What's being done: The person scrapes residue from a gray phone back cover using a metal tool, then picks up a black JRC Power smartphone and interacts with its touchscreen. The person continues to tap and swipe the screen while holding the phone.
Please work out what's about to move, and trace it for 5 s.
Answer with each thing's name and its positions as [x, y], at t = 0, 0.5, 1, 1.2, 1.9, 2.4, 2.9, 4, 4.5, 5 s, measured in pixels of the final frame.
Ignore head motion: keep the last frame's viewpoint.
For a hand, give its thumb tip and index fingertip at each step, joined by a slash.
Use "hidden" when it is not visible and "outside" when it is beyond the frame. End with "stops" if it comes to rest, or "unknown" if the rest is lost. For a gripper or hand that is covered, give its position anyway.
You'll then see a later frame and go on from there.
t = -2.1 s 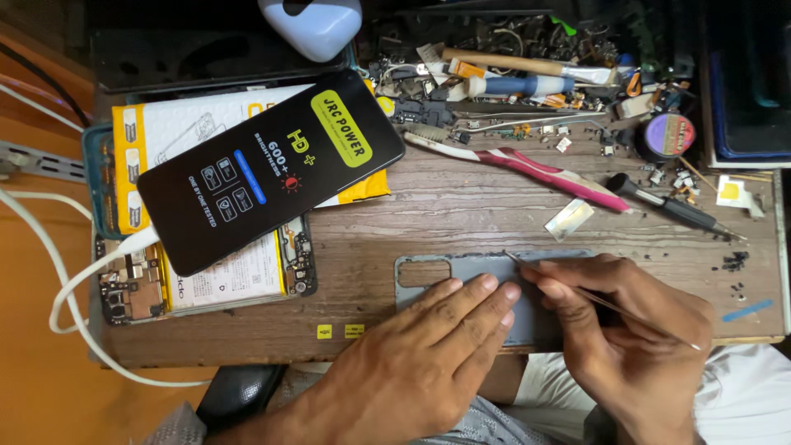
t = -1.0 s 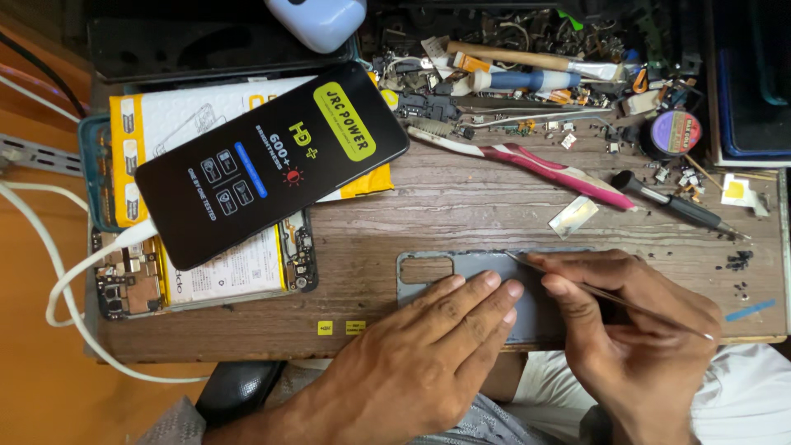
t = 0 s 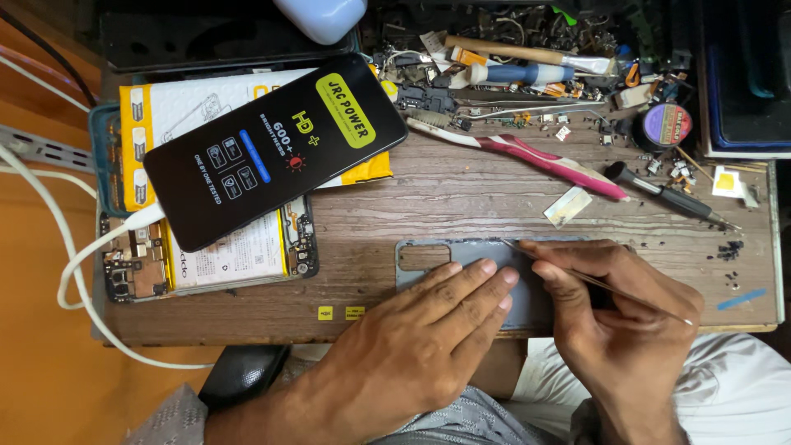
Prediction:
metal tweezers: [596, 282] [587, 280] [597, 279] [592, 275] [574, 286] [591, 278] [577, 270] [630, 269] [646, 260] [639, 270]
left hand: [469, 348]/[496, 299] [471, 343]/[502, 303] [465, 351]/[501, 309] [461, 345]/[499, 301] [469, 343]/[502, 297] [461, 348]/[500, 302] [464, 347]/[497, 300] [506, 257]/[502, 248] [518, 235]/[502, 236] outside
right hand: [545, 261]/[548, 254] [539, 263]/[538, 254] [547, 265]/[551, 256] [544, 262]/[548, 253] [528, 264]/[533, 248] [541, 262]/[541, 252] [527, 256]/[530, 249] [574, 259]/[573, 251] [594, 253]/[592, 240] [662, 253]/[639, 224]

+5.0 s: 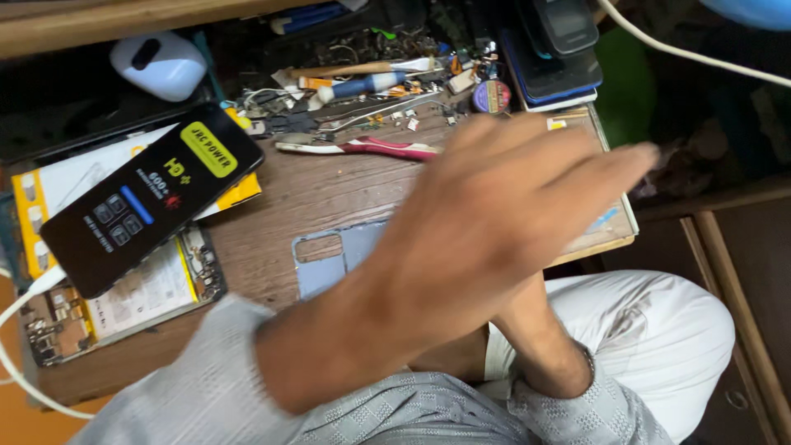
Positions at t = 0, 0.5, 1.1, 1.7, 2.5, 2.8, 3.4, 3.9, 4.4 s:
metal tweezers: [472, 213] [462, 222] [442, 212] [445, 210] [434, 211] [435, 214] [431, 217] [422, 222] [427, 224]
left hand: [579, 238]/[617, 158] [387, 325]/[372, 270] [361, 313]/[367, 265] [358, 316]/[368, 264] stops
right hand: [479, 196]/[464, 180] [417, 225]/[418, 213] [397, 219]/[402, 214] [400, 217]/[404, 211] [393, 217]/[400, 212] [396, 221]/[400, 216] [391, 222]/[395, 215] [383, 226]/[387, 220] [387, 226]/[391, 222]

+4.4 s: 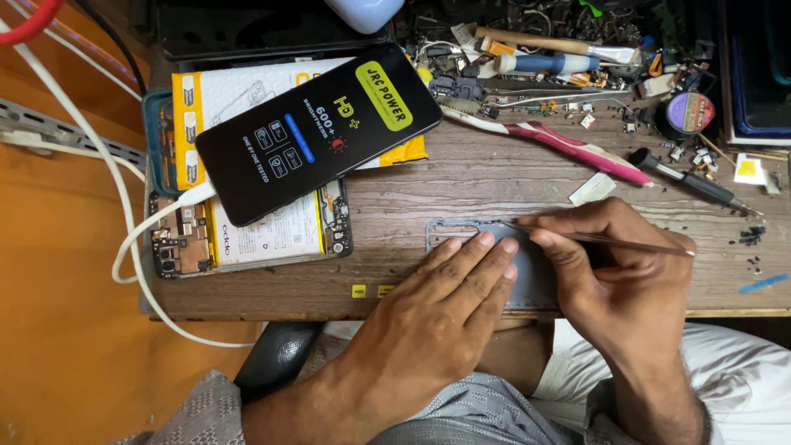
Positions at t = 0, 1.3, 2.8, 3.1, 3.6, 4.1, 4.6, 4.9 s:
metal tweezers: [596, 239] [593, 242] hidden hidden [655, 247] [656, 237] [650, 255] [645, 267]
right hand: [539, 226]/[545, 223] [535, 232]/[542, 227] [704, 297]/[692, 286] [601, 252]/[596, 245] [582, 248]/[588, 236] [587, 245]/[602, 233] [575, 254]/[609, 209] [577, 259]/[584, 238]

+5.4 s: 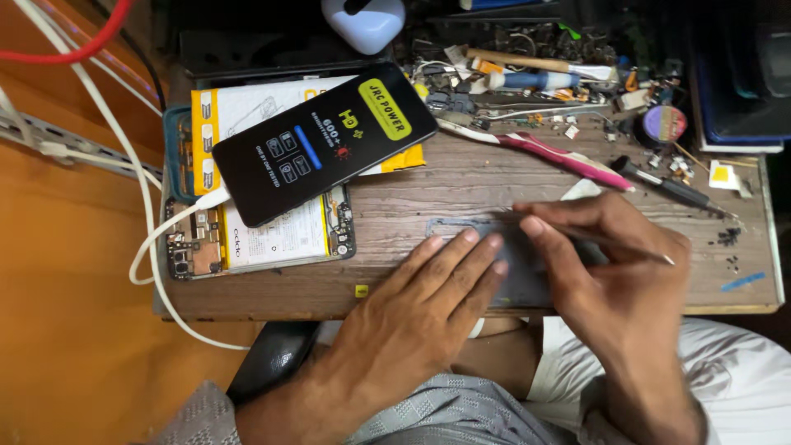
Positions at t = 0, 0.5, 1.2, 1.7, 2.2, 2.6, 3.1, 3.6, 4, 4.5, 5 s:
metal tweezers: [591, 237] [619, 241] [563, 247] [556, 251] [567, 249] [562, 254] [566, 245] [559, 244] [566, 253] [566, 245] [546, 247]
left hand: [475, 317]/[493, 261] [458, 310]/[487, 255] [461, 307]/[485, 254] [464, 318]/[490, 262] [459, 321]/[489, 264] [459, 313]/[487, 261] stops
right hand: [533, 218]/[540, 211] [558, 221]/[569, 217] [510, 229]/[521, 231] [509, 237]/[516, 236] [514, 233]/[526, 236] [509, 238]/[516, 237] [513, 233]/[522, 233] [507, 232]/[516, 231] [513, 231]/[524, 231] [510, 232]/[520, 228] [501, 235]/[505, 229]

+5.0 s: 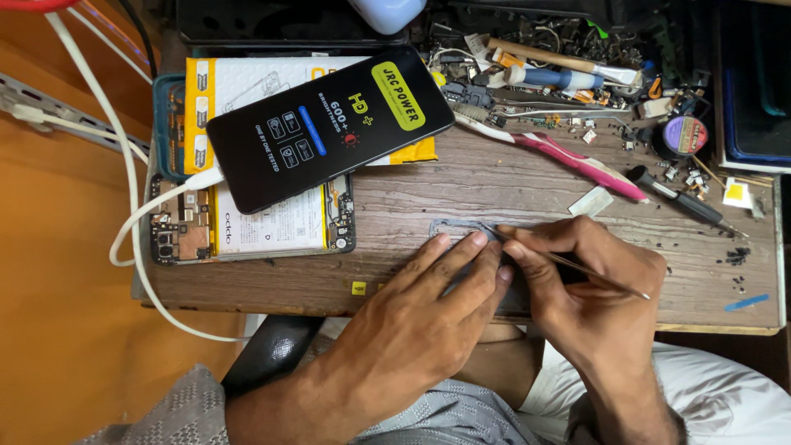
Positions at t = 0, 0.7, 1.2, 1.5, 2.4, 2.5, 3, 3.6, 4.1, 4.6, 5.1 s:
metal tweezers: [564, 261] [574, 255] [563, 260] [578, 248] [503, 242] [492, 242] [579, 216] [578, 261] [578, 301] [567, 302] [561, 302]
left hand: [468, 320]/[496, 271] [465, 321]/[506, 273] [470, 322]/[498, 274] [465, 318]/[500, 270] [457, 328]/[481, 287] [457, 331]/[480, 289] [458, 329]/[483, 287] [472, 333]/[490, 300] [444, 254]/[456, 236] [456, 251]/[457, 228] [444, 231]/[437, 220]
right hand: [516, 244]/[520, 239] [518, 242]/[524, 236] [514, 240]/[517, 232] [530, 230]/[540, 219] [507, 236]/[489, 227] [496, 232]/[489, 222] [595, 217]/[580, 209] [718, 259]/[722, 251] [538, 281]/[551, 254] [542, 290]/[553, 261] [544, 291]/[553, 264]

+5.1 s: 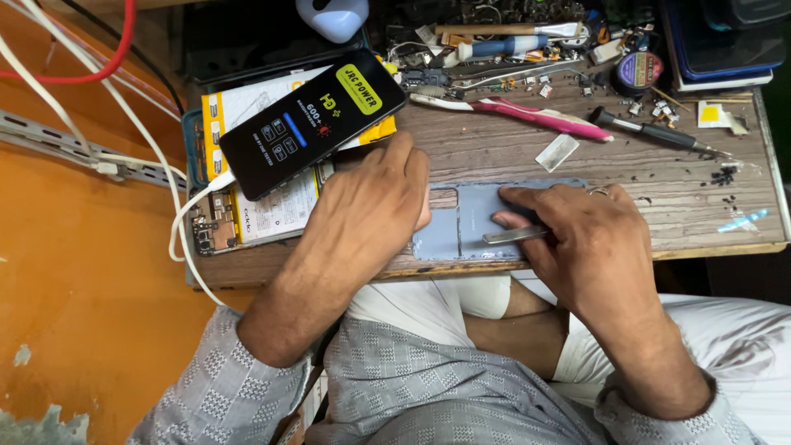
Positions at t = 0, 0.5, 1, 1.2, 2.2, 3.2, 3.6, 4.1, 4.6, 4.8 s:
metal tweezers: [524, 232] [513, 229] [526, 229] outside [533, 222] [543, 208] [541, 201] [528, 220] [573, 198] [532, 180]
left hand: [412, 190]/[401, 180] [407, 192]/[393, 188] [414, 236]/[398, 251] [550, 424]/[526, 410] [512, 296]/[508, 227] [490, 281]/[503, 219] [490, 281]/[501, 219] [491, 281]/[501, 228] [491, 281]/[501, 222] [489, 282]/[497, 222]
right hand: [508, 226]/[510, 199] [510, 228]/[505, 206] [545, 223]/[541, 198] [741, 183]/[716, 175] [540, 214]/[511, 175] [560, 206]/[545, 193] [549, 207]/[528, 172] [537, 220]/[511, 185] [559, 203]/[560, 181] [522, 189]/[530, 174]

